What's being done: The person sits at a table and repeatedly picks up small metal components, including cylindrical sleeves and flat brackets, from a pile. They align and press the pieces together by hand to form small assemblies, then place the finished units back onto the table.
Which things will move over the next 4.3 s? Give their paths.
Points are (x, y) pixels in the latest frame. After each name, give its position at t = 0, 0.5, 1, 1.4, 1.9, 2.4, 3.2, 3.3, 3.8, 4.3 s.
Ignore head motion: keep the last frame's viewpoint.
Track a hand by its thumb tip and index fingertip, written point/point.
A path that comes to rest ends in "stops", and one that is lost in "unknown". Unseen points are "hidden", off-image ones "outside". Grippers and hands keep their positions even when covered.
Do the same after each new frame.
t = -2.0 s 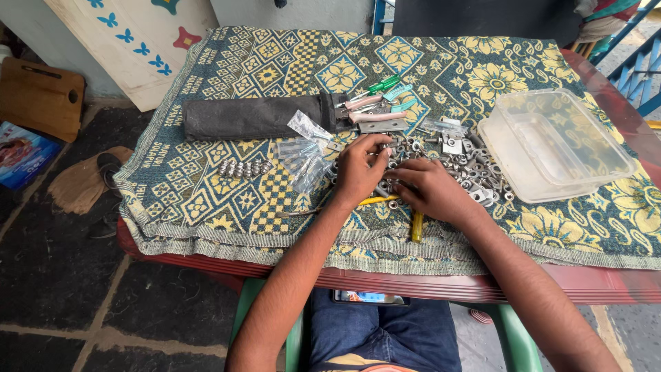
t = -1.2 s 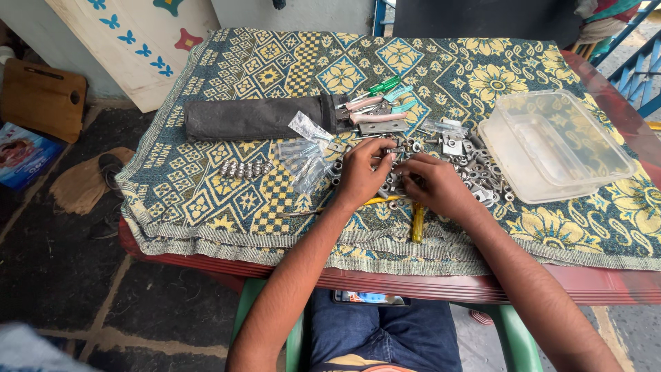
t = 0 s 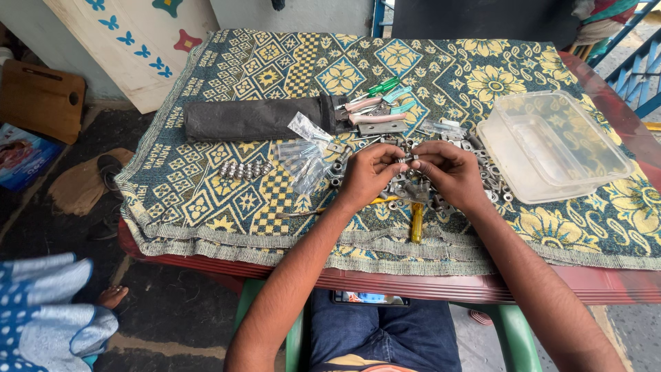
thin steel bolt with nuts: (404, 160) (404, 162) (405, 160) (407, 168) (404, 163) (405, 165) (405, 167) (404, 165) (381, 148) (388, 153)
small steel nut: (412, 158) (412, 162) (415, 160) (414, 168) (411, 163) (410, 166) (408, 167) (407, 165) (386, 147) (393, 153)
left hand: (403, 167)/(403, 155) (404, 167)/(405, 155) (403, 164)/(405, 156) (408, 174)/(408, 165) (404, 168)/(405, 158) (406, 171)/(406, 157) (405, 172)/(404, 163) (404, 170)/(404, 160) (390, 152)/(389, 137) (394, 158)/(398, 146)
right hand: (418, 164)/(416, 151) (419, 163)/(415, 157) (419, 169)/(418, 155) (424, 159)/(421, 172) (423, 166)/(429, 139) (425, 161)/(425, 143) (411, 170)/(410, 162) (412, 170)/(411, 160) (396, 195)/(398, 183) (408, 179)/(409, 173)

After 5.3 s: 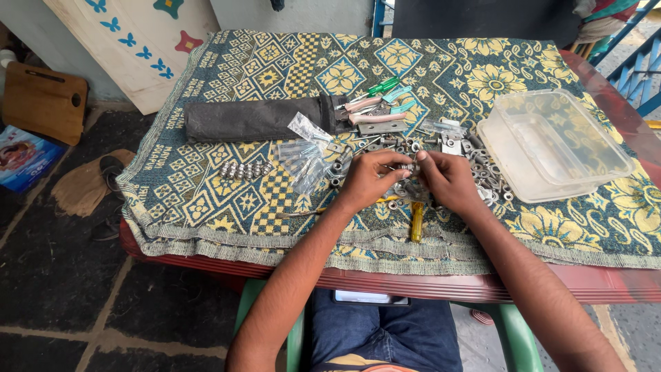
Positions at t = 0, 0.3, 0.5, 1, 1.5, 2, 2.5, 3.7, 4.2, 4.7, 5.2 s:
thin steel bolt with nuts: (406, 166) (405, 161) (404, 161) (401, 161) (402, 164) (399, 161) (407, 164) (218, 167) stops
left hand: (407, 173)/(410, 161) (402, 168)/(405, 156) (403, 167)/(406, 155) (401, 167)/(404, 155) (403, 170)/(405, 158) (403, 172)/(402, 152) (409, 172)/(407, 154) (210, 162)/(221, 156) (308, 161)/(311, 144) (336, 178)/(342, 170) (379, 145)/(384, 139)
right hand: (420, 157)/(419, 174) (415, 168)/(416, 152) (419, 171)/(425, 147) (427, 150)/(422, 141) (415, 168)/(411, 161) (412, 170)/(405, 156) (407, 176)/(413, 157) (406, 173)/(405, 167) (408, 171)/(407, 165) (412, 166)/(413, 160) (461, 138)/(458, 132)

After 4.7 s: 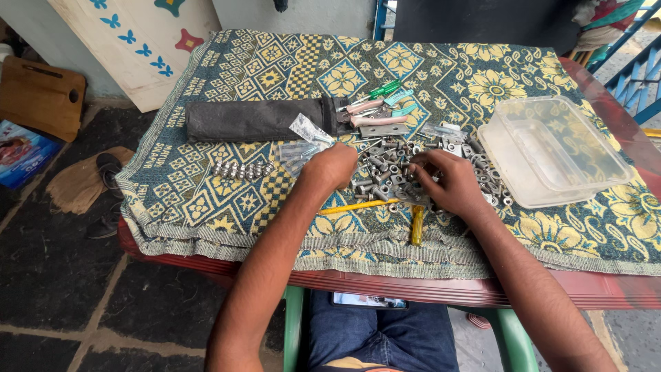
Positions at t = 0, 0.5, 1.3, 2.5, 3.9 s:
thin steel bolt: (369, 148) (374, 151) (383, 157) (378, 142) (409, 162)
left hand: (337, 180)/(343, 171) (380, 147)/(385, 142) (380, 162)/(385, 159) (385, 140)/(387, 129) (405, 168)/(406, 159)
right hand: (413, 169)/(414, 163) (462, 142)/(459, 137) (413, 175)/(410, 156) (401, 194)/(389, 181) (415, 173)/(417, 156)

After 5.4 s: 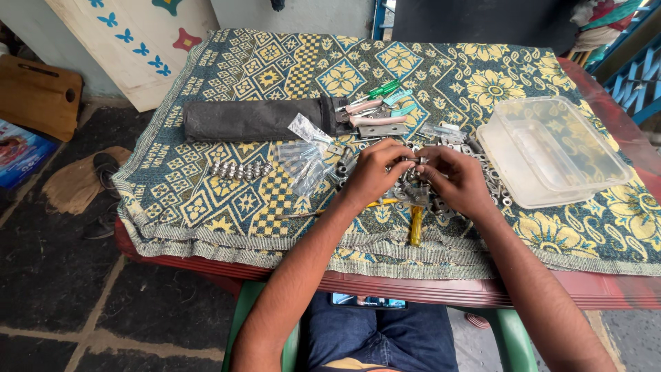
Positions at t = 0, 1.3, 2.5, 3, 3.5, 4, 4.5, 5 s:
thin steel bolt: (413, 162) (418, 164) (410, 161) (400, 166) hidden hidden hidden hidden
left hand: (410, 164)/(412, 156) (414, 171)/(417, 163) (406, 148)/(404, 162) (404, 166)/(402, 163) (446, 188)/(450, 182) (447, 189)/(453, 183) (441, 189)/(448, 185) (398, 170)/(402, 166)
right hand: (420, 170)/(418, 155) (423, 159)/(426, 175) (415, 167)/(417, 156) (460, 184)/(468, 178) (606, 224)/(607, 232) (577, 289)/(586, 273) (575, 282)/(588, 268) (521, 241)/(521, 230)

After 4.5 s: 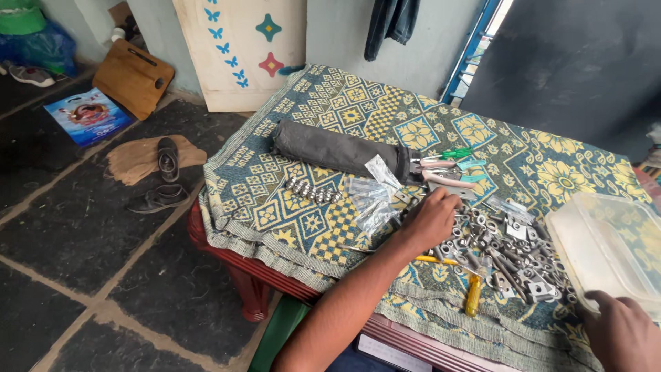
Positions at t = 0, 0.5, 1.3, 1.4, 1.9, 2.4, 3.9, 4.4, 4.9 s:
left hand: (451, 212)/(458, 208) (409, 192)/(414, 187) (418, 187)/(419, 179) (418, 187)/(418, 179) (414, 182)/(415, 175) (414, 186)/(415, 180) (420, 190)/(423, 185) (418, 187)/(419, 186) (421, 190)/(425, 188)
right hand: (579, 309)/(591, 296) (528, 267)/(528, 256) (436, 192)/(435, 182) (434, 188)/(437, 180) (426, 186)/(424, 174) (428, 193)/(427, 182) (432, 183)/(435, 199) (426, 194)/(427, 180) (427, 189)/(429, 193)

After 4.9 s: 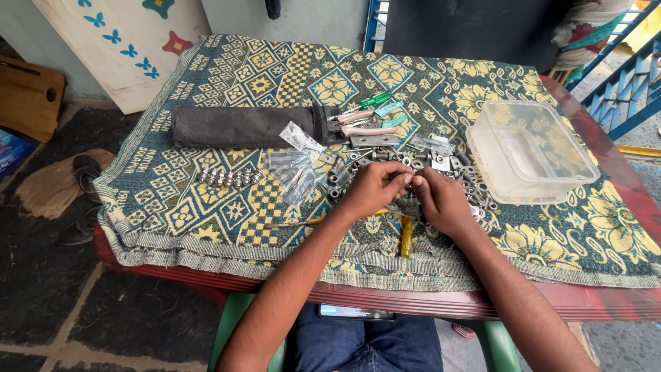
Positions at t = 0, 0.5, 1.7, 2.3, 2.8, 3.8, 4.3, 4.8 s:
thin steel bolt: (413, 177) (408, 180) hidden (200, 171) stops
thin steel bolt: hidden hidden hidden hidden (363, 162) (322, 147) (340, 139) (447, 147)
left hand: (411, 180)/(414, 177) (405, 186)/(408, 184) (223, 162)/(217, 165) (359, 179)/(362, 169) (351, 165)/(362, 161) (316, 147)/(331, 141) (332, 143)/(343, 137) (370, 158)/(383, 154)
right hand: (416, 179)/(419, 183) (410, 179)/(417, 189) (464, 168)/(464, 168) (470, 163)/(470, 163) (471, 161)/(471, 161) (383, 197)/(361, 186) (428, 162)/(416, 149) (436, 152)/(435, 144)

